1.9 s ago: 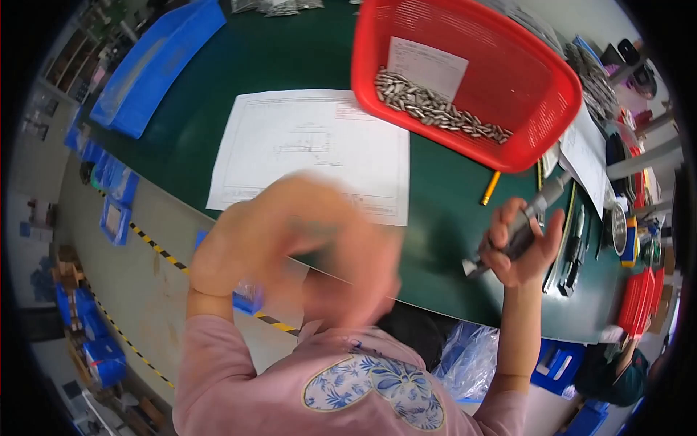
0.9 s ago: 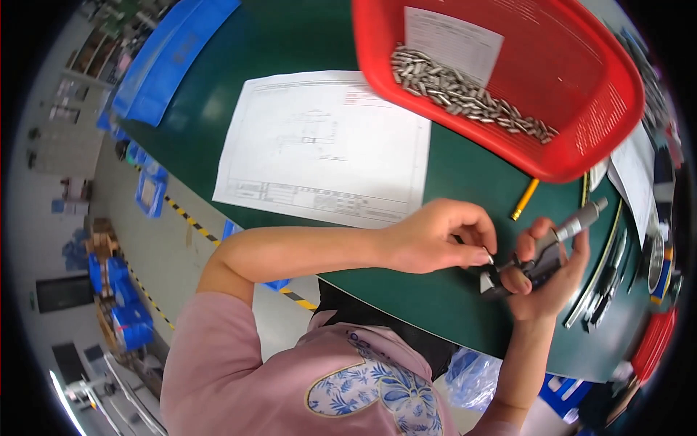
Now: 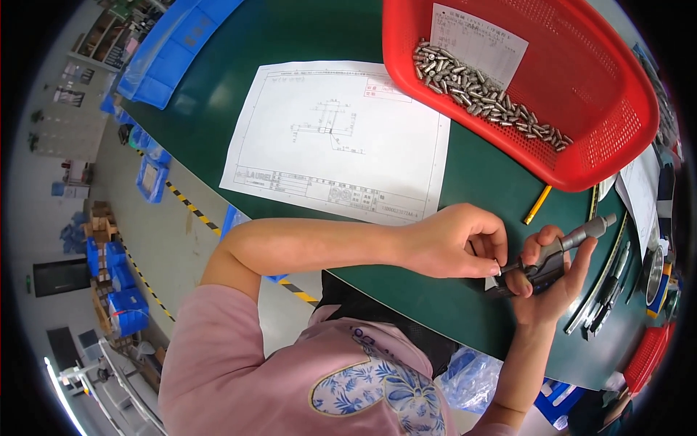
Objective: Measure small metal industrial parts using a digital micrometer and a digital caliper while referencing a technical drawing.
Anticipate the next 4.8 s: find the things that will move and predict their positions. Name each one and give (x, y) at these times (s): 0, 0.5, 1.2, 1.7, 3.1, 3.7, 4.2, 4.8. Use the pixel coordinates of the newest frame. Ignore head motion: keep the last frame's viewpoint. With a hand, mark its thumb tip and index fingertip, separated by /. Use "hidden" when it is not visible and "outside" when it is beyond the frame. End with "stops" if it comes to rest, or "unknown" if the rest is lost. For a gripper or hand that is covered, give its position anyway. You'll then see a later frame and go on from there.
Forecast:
grey digital micrometer: (548, 263) (541, 249) (533, 245) (539, 246) (534, 240) (534, 239) (543, 243) (543, 249)
small metal pin: (498, 271) (487, 255) (481, 250) (482, 252) hidden hidden hidden hidden
left hand: (494, 273)/(495, 265) (482, 261)/(487, 250) (478, 252)/(484, 240) (479, 252)/(484, 239) (496, 98)/(500, 94) (518, 114)/(524, 111) (484, 243)/(491, 234) (479, 247)/(482, 235)
right hand: (596, 241)/(547, 238) (587, 225)/(537, 220) (574, 219)/(527, 217) (582, 222)/(529, 220) (576, 217)/(524, 209) (578, 218)/(527, 209) (585, 222)/(538, 210) (587, 223)/(533, 221)

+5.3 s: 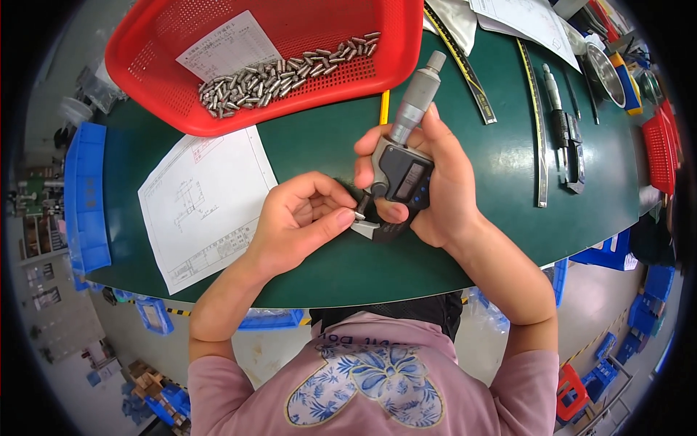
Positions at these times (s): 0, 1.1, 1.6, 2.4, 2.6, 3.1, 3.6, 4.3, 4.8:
grey digital micrometer: (400, 169) (400, 170) (397, 164) (402, 163) (411, 160) (411, 164) (406, 164) stops
small metal pin: hidden hidden hidden (313, 90) (339, 178) (358, 207) stops
right hand: (434, 101)/(364, 147) (429, 100)/(366, 151) (432, 100)/(365, 147) (434, 103)/(370, 143) (452, 101)/(379, 133) (446, 102)/(374, 138) (445, 96)/(373, 142) (444, 97)/(375, 145) (436, 102)/(370, 141)

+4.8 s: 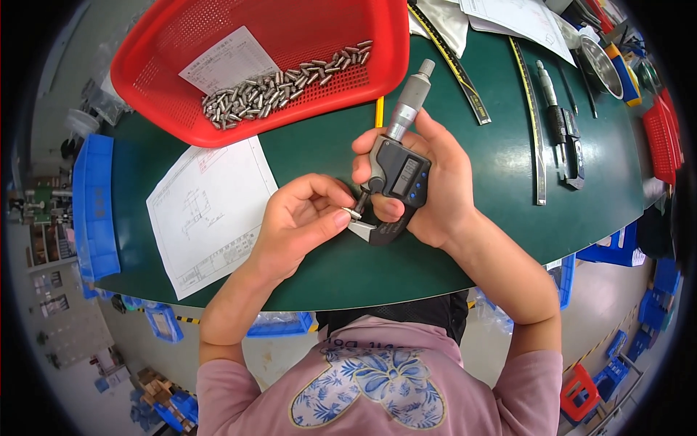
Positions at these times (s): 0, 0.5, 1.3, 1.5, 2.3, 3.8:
left hand: (345, 216)/(345, 201) (347, 217)/(345, 196) (320, 82)/(323, 72) (319, 84)/(324, 76) (345, 202)/(344, 186) (345, 208)/(344, 194)

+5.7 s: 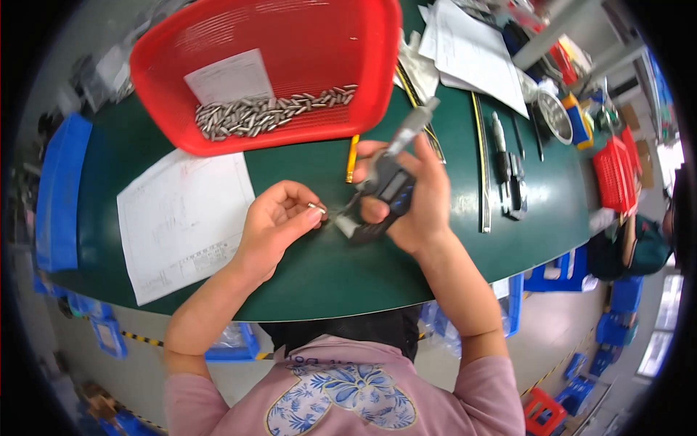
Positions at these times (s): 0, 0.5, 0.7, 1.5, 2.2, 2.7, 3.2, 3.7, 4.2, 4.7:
grey digital micrometer: (389, 182) (457, 193) (461, 185) (448, 185) (405, 171) (400, 158) stops
digital caliper: (411, 89) (411, 89) (411, 89) (411, 89) (411, 89) (411, 89) (416, 101) (433, 54) (465, 60) (407, 173)
small metal pin: (317, 208) hidden hidden hidden (331, 210) (307, 200) (235, 156) (169, 117) (162, 108) (279, 158)
left hand: (321, 216)/(317, 201) (372, 214)/(364, 208) (380, 213)/(370, 203) (372, 219)/(369, 211) (323, 210)/(330, 205) (299, 196)/(310, 195) (250, 165)/(243, 157) (167, 122)/(170, 113) (156, 114)/(160, 106) (263, 155)/(280, 150)
right hand: (425, 131)/(361, 149) (485, 156)/(458, 150) (480, 150)/(456, 148) (465, 148)/(440, 154) (391, 153)/(412, 153) (391, 116)/(407, 120) (410, 82)/(423, 85) (419, 49)/(417, 59) (472, 51)/(442, 65) (413, 181)/(437, 167)

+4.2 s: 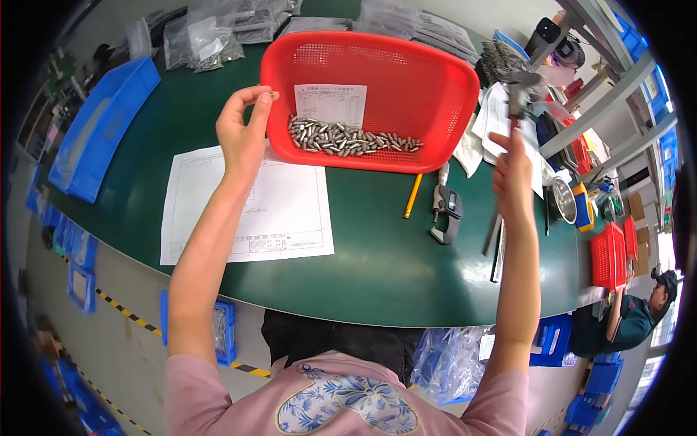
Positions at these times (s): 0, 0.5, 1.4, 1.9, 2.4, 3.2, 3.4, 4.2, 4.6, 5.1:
digital caliper: (512, 142) (470, 208) (419, 242) (419, 243) (417, 241) (417, 244) (423, 240) (418, 243) stops
small metal pin: (270, 94) (359, 176) (363, 206) (364, 208) (363, 206) hidden hidden hidden hidden hidden
small metal pin: hidden hidden hidden hidden hidden hidden (372, 167) (367, 209) stops
left hand: (265, 96)/(266, 91) (350, 170)/(360, 171) (350, 200)/(370, 199) (350, 202)/(370, 201) (349, 200)/(368, 199) (362, 151)/(361, 149) (367, 170)/(364, 164) (357, 204)/(365, 205) (356, 204)/(365, 205) (355, 200)/(360, 202)
right hand: (515, 135)/(490, 141) (459, 220)/(474, 216) (417, 262)/(438, 240) (417, 263)/(436, 241) (419, 261)/(434, 239) (413, 262)/(438, 250) (417, 259)/(443, 245) (415, 262)/(440, 245) stops

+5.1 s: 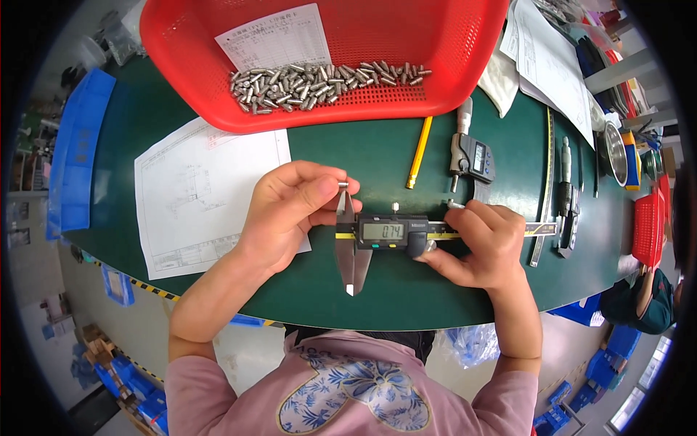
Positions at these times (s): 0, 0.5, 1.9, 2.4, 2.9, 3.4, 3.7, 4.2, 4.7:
small metal pin: hidden hidden (341, 185) (342, 185) (341, 161) hidden hidden hidden hidden
left hand: (326, 177)/(338, 175) (337, 97)/(335, 86) (325, 185)/(350, 174) (326, 185)/(349, 173) (332, 159)/(344, 143) (360, 83)/(362, 76) (358, 120)/(364, 105) (328, 183)/(332, 170) (328, 183)/(331, 173)

